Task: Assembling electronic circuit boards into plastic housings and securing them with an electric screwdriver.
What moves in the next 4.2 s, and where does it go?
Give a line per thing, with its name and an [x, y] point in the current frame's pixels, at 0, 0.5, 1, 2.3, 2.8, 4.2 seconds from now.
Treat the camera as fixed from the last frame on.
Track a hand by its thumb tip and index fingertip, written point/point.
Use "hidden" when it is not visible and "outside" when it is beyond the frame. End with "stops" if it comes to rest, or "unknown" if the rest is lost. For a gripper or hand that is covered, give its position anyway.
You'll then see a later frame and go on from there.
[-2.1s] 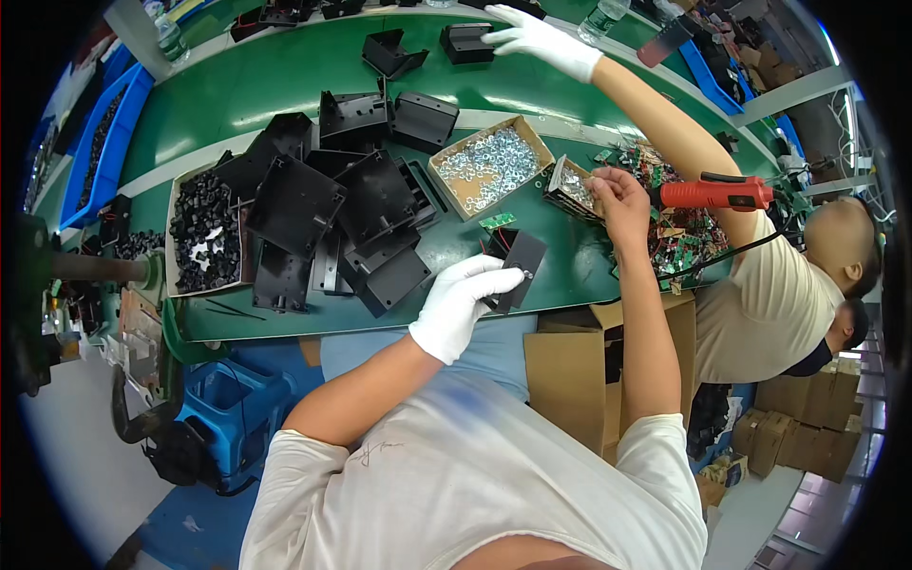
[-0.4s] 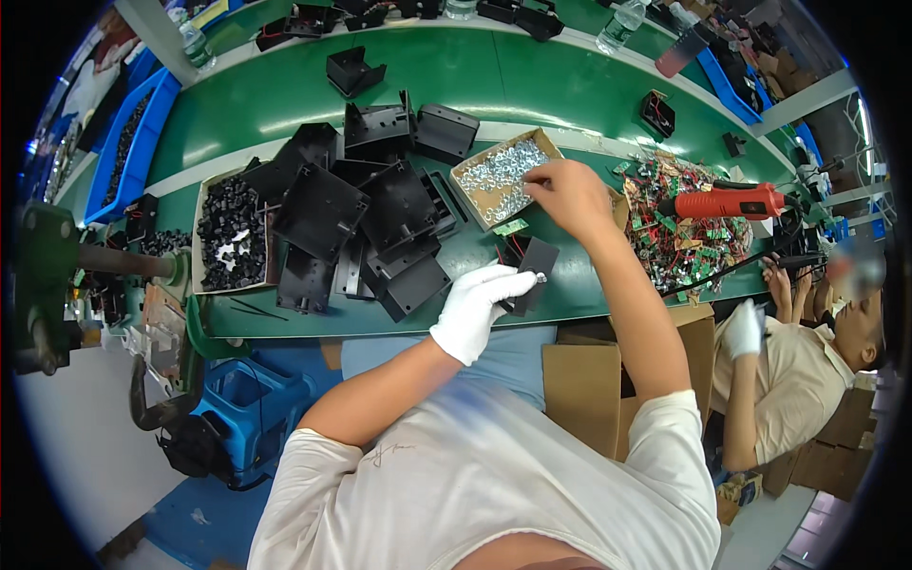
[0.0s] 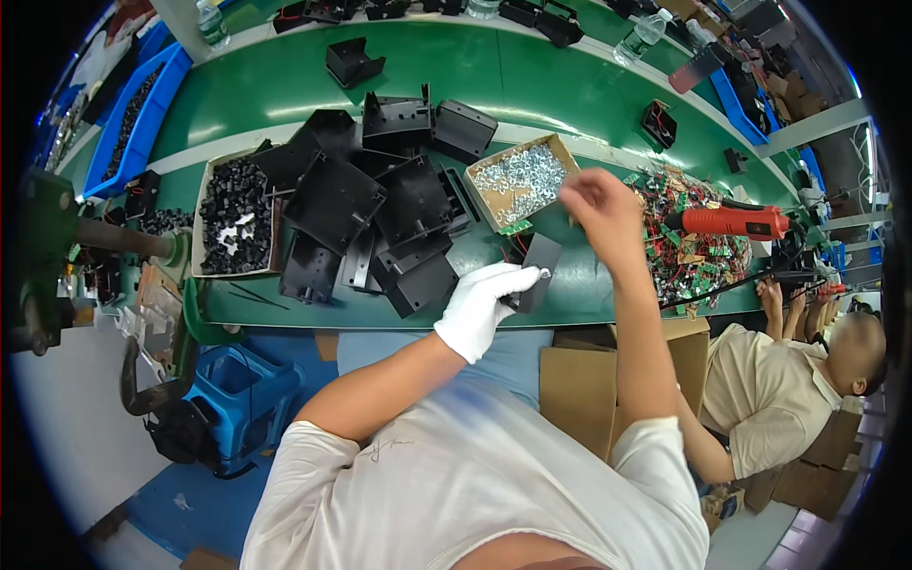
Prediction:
red electric screwdriver: [730, 222] [730, 222] [730, 222] [685, 327] [749, 380] [737, 224]
black housing with wired circuit board: [532, 269] [542, 277] [547, 273] [545, 274] [558, 275] hidden
small metal nut: [561, 190] [559, 287] hidden hidden hidden hidden
left hand: [527, 279]/[537, 276] [537, 288]/[543, 286] [543, 277]/[556, 277] [542, 275]/[548, 280] [561, 312]/[553, 275] [127, 110]/[119, 139]
right hand: [562, 205]/[565, 195] [567, 286]/[576, 273] [718, 223]/[719, 216] [656, 338]/[645, 308] [755, 432]/[776, 365] [608, 276]/[624, 262]

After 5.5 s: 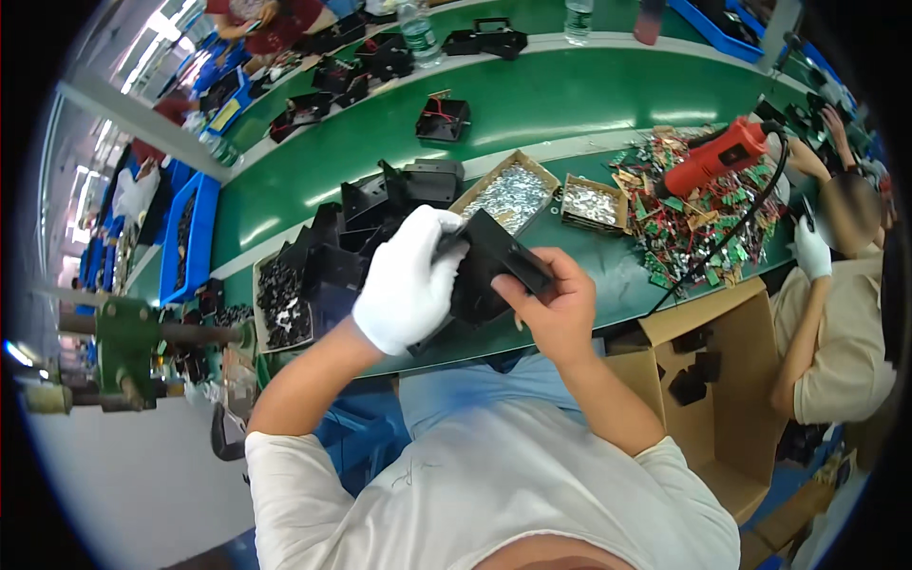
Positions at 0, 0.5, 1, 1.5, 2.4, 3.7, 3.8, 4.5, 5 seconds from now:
empty black plastic housing: [494, 264] [501, 273] [769, 342] [732, 460] hidden [770, 158] stops
black housing with red wires: [443, 120] [443, 120] [443, 120] [443, 120] [288, 184] hidden hidden hidden hidden
black plastic housing with handle: hidden hidden hidden hidden hidden [744, 96] [744, 96] [714, 96] [674, 103]
left hand: [459, 263]/[460, 227] [474, 275]/[495, 234] [413, 132]/[418, 110] [711, 260]/[714, 230] [258, 198]/[268, 197] [398, 169]/[407, 140] [487, 142]/[494, 129] [703, 115]/[702, 100] [537, 155]/[559, 145]
right hand: [497, 294]/[508, 251] [522, 287]/[531, 259] [738, 350]/[740, 342] [733, 464]/[731, 463] [703, 117]/[704, 104] [579, 326]/[581, 315] [563, 317]/[567, 305] [547, 310]/[560, 311] [548, 278]/[575, 222]

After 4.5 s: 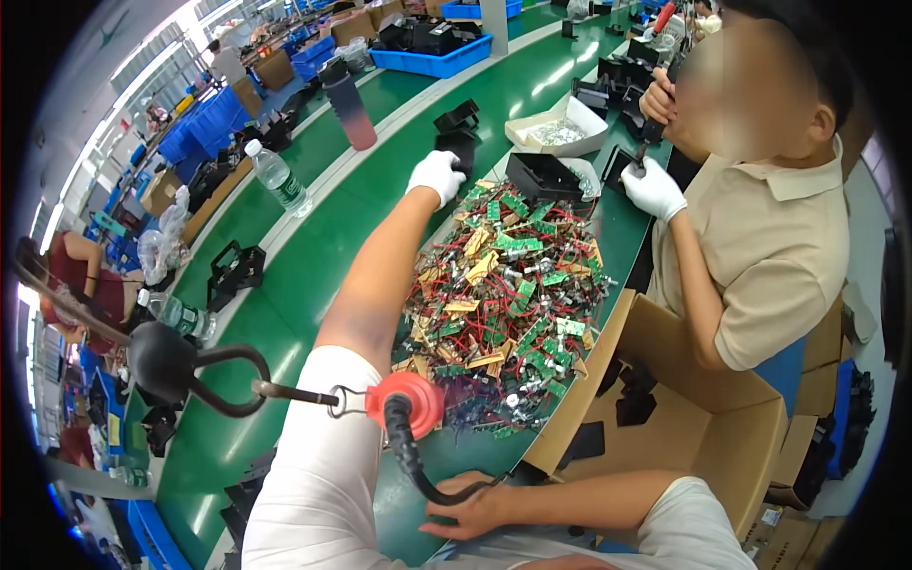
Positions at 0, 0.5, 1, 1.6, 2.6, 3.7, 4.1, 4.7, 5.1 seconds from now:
black plastic housing with handle: [456, 151] [255, 565] outside outside [411, 563] outside [415, 566] [408, 566] [414, 558]
green circuit board with red wires: hidden hidden hidden hidden [568, 297] [464, 527] [471, 532] [433, 513] [433, 506]
left hand: [462, 177]/[453, 159] [291, 475]/[293, 466] outside [410, 566]/[384, 565] [416, 533]/[415, 511] [413, 547]/[402, 517] [430, 553]/[409, 525] [402, 557]/[384, 533] [402, 548]/[400, 524]
right hand: [428, 520]/[440, 513] [385, 543]/[367, 495] outside [436, 549]/[417, 539] [572, 304]/[581, 286] [499, 567]/[477, 546] [463, 552]/[454, 542] [451, 542]/[443, 538] [448, 533]/[444, 531]

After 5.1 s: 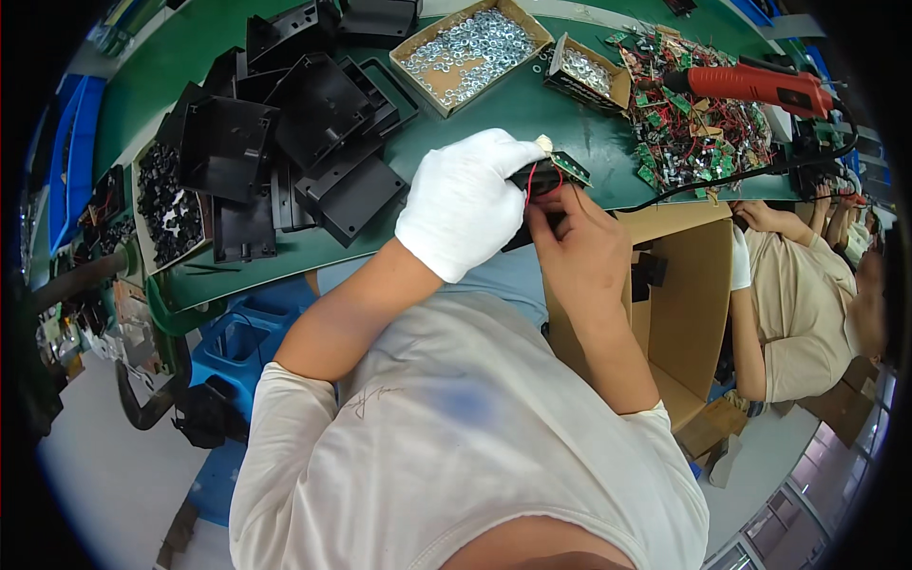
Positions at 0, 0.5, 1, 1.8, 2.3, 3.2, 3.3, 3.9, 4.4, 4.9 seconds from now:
black plastic housing with handle: [539, 197] [543, 178] [530, 178] [542, 180] [509, 154] [504, 150] [504, 151] [505, 147] [496, 150] [496, 144]
green circuit board with red wires: [569, 167] [539, 121] [516, 119] [520, 135] [485, 113] [468, 117] stops
small metal washer: hidden hidden hidden hidden [587, 64] [531, 164] [531, 165] [527, 159] [514, 150] [511, 145]
left hand: [500, 182]/[538, 150] [509, 155]/[520, 119] [509, 166]/[507, 102] [535, 236]/[541, 209] [508, 194]/[511, 187] [507, 173]/[513, 177] [507, 174]/[513, 178] [504, 170]/[512, 169] [492, 158]/[508, 158] [485, 158]/[500, 155]
right hand: [544, 209]/[545, 203] [557, 236]/[548, 229] [547, 239]/[532, 246] [554, 241]/[550, 248] [602, 69]/[602, 69] [543, 174]/[554, 149] [544, 175]/[555, 150] [539, 161]/[552, 140] [540, 97]/[541, 67] [506, 50]/[506, 51]

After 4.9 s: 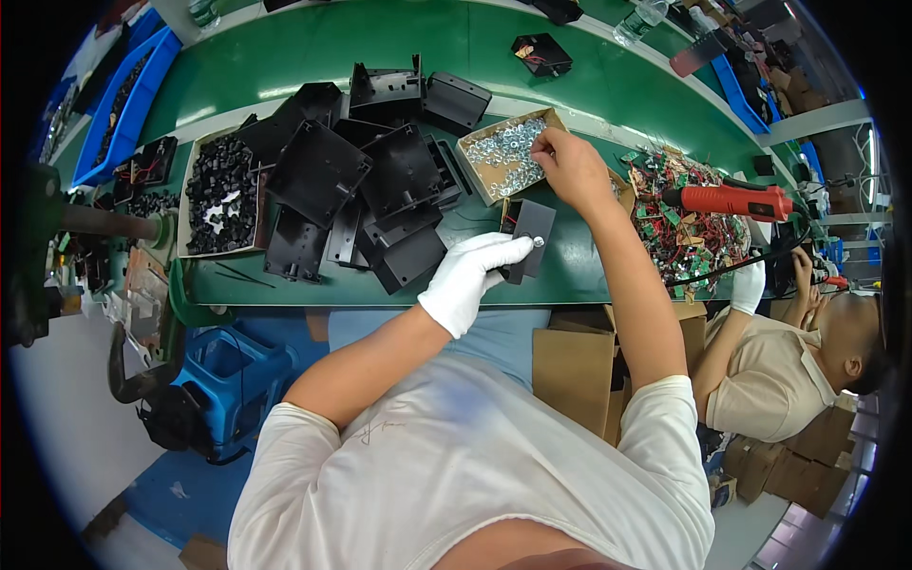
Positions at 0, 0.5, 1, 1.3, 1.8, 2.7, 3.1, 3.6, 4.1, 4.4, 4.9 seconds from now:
red electric screwdriver: [731, 201] [731, 201] [731, 201] [731, 201] [731, 201] [680, 325] [671, 324] [709, 358] [737, 210] stops
black plastic housing with handle: [527, 238] [528, 240] [535, 248] [534, 252] [533, 247] [533, 243] [537, 246] [540, 247] [555, 247] [444, 192] [111, 177]
green circuit board with red wires: [506, 212] [507, 215] [513, 214] [513, 217] [511, 215] [509, 212] [512, 213] [518, 208] [547, 191] hidden hidden
small metal nut: [534, 151] [545, 157] [555, 267] [553, 271] [547, 262] hidden hidden [558, 263] hidden hidden hidden
left hand: [517, 247]/[528, 248] [521, 251]/[535, 249] [537, 273]/[537, 272] [537, 277]/[537, 275] [533, 265]/[539, 267] [534, 259]/[537, 261] [536, 257]/[541, 261] [545, 280]/[536, 261] [540, 286]/[544, 229] [453, 265]/[435, 194] [140, 145]/[122, 173]
right hand: [543, 159]/[542, 159] [551, 166]/[552, 159] [566, 276]/[583, 266] [562, 282]/[581, 274] [699, 233]/[716, 238] [674, 356]/[681, 297] [658, 355]/[639, 313] [704, 409]/[705, 323] [646, 245]/[648, 227] [603, 243]/[604, 231] [585, 246]/[587, 235]

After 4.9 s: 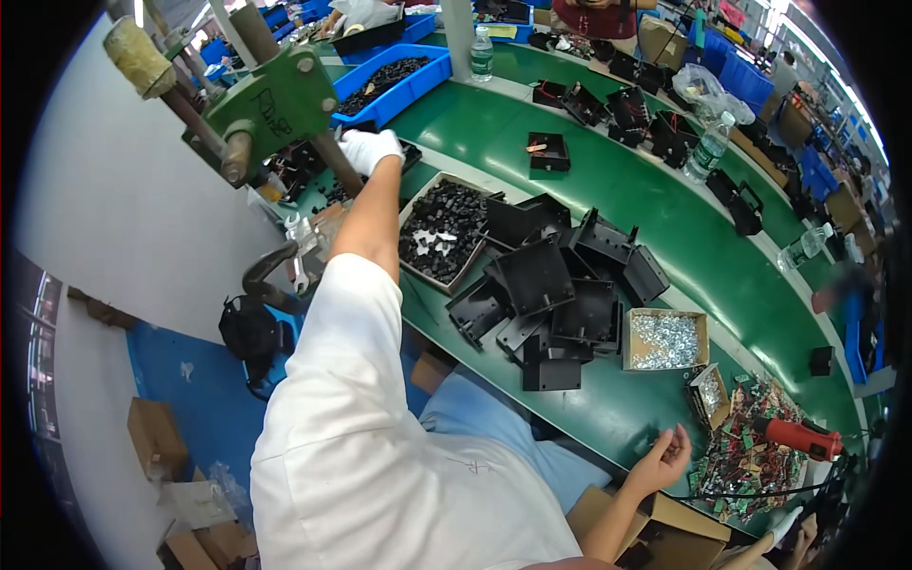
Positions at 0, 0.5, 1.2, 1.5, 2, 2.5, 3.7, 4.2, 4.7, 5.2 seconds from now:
black housing with red wires: [549, 151] [549, 151] [461, 102] [407, 133] [400, 154] [400, 154] [400, 154] [400, 154] [400, 154] hidden
black plastic housing with handle: [822, 361] [822, 361] [822, 361] [822, 361] [822, 361] [822, 361] [736, 412] [666, 446] [635, 436] [670, 441]
left hand: [382, 131]/[355, 138] [489, 125]/[488, 111] [458, 118]/[452, 112] [401, 140]/[397, 137] [382, 76]/[383, 80] [424, 56]/[412, 48] [662, 395]/[717, 371] [595, 442]/[645, 391] [596, 421]/[644, 412] [628, 446]/[642, 422]
right hand: [671, 433]/[677, 425] [666, 436]/[669, 430] [663, 437]/[666, 431] [659, 434]/[663, 427] [662, 438]/[666, 432] [650, 431]/[654, 430] [670, 411]/[713, 374] [605, 453]/[671, 403] [619, 459]/[645, 449] [629, 454]/[646, 455]

